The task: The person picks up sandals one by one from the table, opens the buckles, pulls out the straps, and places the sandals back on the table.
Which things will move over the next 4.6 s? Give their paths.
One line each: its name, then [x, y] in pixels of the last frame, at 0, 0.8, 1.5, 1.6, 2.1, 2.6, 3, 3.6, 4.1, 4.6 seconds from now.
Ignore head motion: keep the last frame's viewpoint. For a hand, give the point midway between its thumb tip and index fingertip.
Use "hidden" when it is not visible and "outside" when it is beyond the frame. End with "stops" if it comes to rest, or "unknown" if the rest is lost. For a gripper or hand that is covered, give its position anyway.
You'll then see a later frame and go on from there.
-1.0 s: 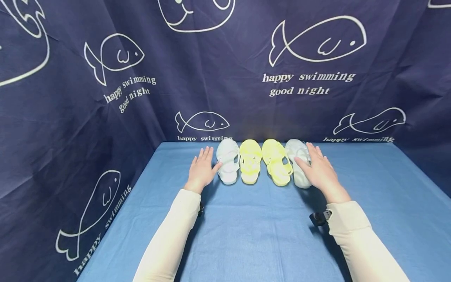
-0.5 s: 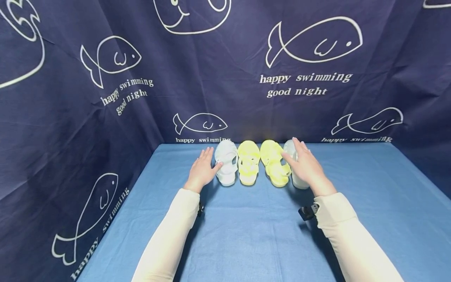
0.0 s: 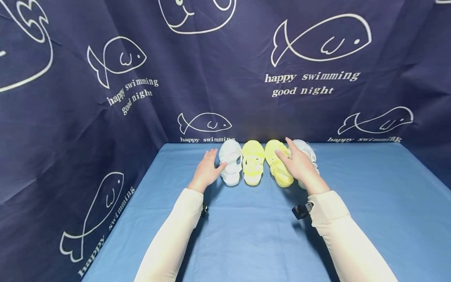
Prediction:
left hand: [225, 156] [225, 158] [225, 158] [226, 159] [226, 160] [227, 161] [227, 164] [228, 164] [228, 167] [226, 171]
right hand: [286, 143] [275, 143] [253, 150] [251, 151] [242, 157] [242, 160] [240, 166] [242, 166] [240, 169] [240, 172]

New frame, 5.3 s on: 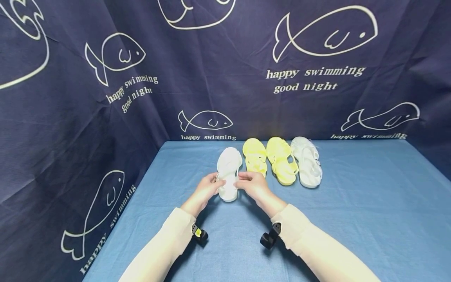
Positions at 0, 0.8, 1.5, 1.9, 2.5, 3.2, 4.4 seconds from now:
left hand: [227, 177] [227, 185] [224, 184] [224, 183] [223, 185] [223, 186] [220, 188]
right hand: [241, 180] [241, 188] [241, 184] [234, 168] [221, 179] [225, 186] [225, 186]

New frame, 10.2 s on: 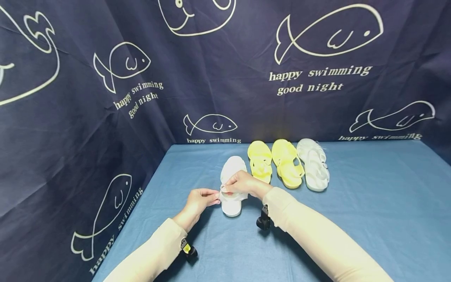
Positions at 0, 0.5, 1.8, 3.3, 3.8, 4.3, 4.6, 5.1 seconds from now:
left hand: [223, 195] [223, 194] [223, 194] [224, 193] [223, 192] [225, 186] stops

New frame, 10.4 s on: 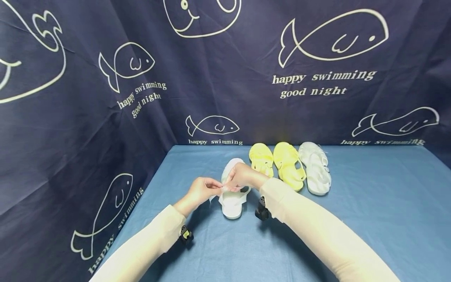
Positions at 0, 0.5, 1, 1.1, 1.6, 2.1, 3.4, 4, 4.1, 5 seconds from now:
right hand: [230, 189] [232, 189] [234, 187] [234, 186] [241, 186] [244, 182] [243, 163] [239, 167] stops

